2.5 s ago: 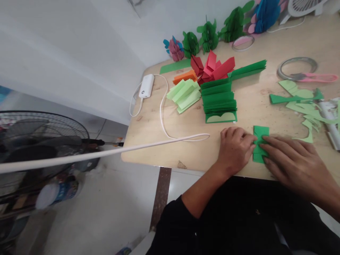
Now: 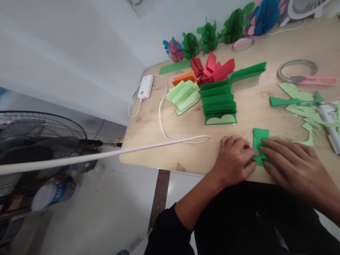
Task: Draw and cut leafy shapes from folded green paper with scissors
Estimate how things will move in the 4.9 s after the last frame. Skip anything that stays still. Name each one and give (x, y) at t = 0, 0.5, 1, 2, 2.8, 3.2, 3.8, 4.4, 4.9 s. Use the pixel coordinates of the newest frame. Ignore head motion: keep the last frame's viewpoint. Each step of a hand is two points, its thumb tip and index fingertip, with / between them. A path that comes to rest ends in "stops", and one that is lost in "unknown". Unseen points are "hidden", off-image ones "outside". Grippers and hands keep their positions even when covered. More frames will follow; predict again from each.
left hand: (256, 161)/(256, 157) (255, 161)/(255, 158) (254, 162)/(254, 158) (251, 172)/(253, 163) (250, 173)/(254, 163) (251, 173)/(253, 163) (259, 160)/(255, 149) stops

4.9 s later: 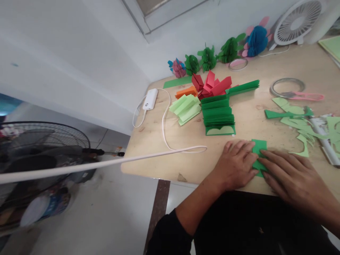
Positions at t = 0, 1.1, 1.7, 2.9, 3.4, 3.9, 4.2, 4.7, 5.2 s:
left hand: (259, 170)/(254, 157) (253, 165)/(254, 155) unknown
right hand: (265, 173)/(256, 162) (264, 172)/(255, 161) (265, 173)/(254, 159) (264, 173)/(254, 160) (265, 172)/(254, 160) (269, 173)/(256, 165) (269, 174)/(258, 168) stops

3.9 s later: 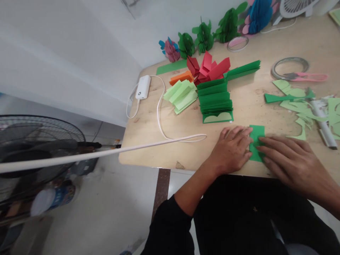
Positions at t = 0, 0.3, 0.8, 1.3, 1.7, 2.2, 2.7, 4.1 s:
right hand: (265, 157)/(253, 150) (265, 159)/(254, 153) (264, 159)/(257, 153) stops

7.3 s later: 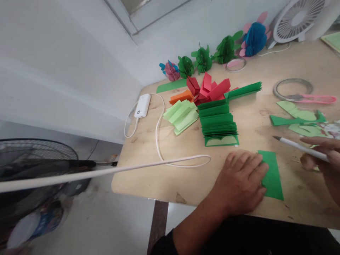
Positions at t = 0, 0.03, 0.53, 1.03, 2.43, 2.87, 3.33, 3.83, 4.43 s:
white pen: hidden hidden hidden hidden (295, 158) (298, 160) (301, 163) (305, 167) (310, 173)

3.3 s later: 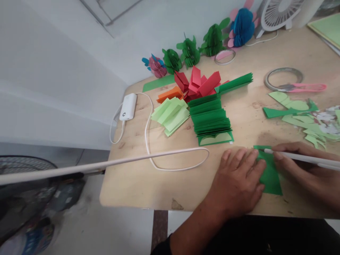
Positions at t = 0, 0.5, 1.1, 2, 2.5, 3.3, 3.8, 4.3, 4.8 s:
white pen: (302, 157) (305, 161) (309, 166) (316, 171) (319, 174) (323, 177) (324, 179) (323, 181) (322, 183)
right hand: (275, 155)/(272, 153) (278, 158)/(275, 156) (280, 163)/(277, 159) (285, 167)/(282, 163) (285, 169)/(283, 164) (289, 171)/(286, 167) (290, 173)/(287, 169) stops

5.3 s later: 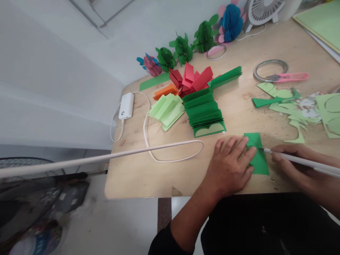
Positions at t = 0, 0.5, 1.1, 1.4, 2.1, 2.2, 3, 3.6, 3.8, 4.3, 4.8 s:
white pen: (302, 161) (302, 162) (300, 163) (300, 163) (302, 165) (302, 164) (303, 165) stops

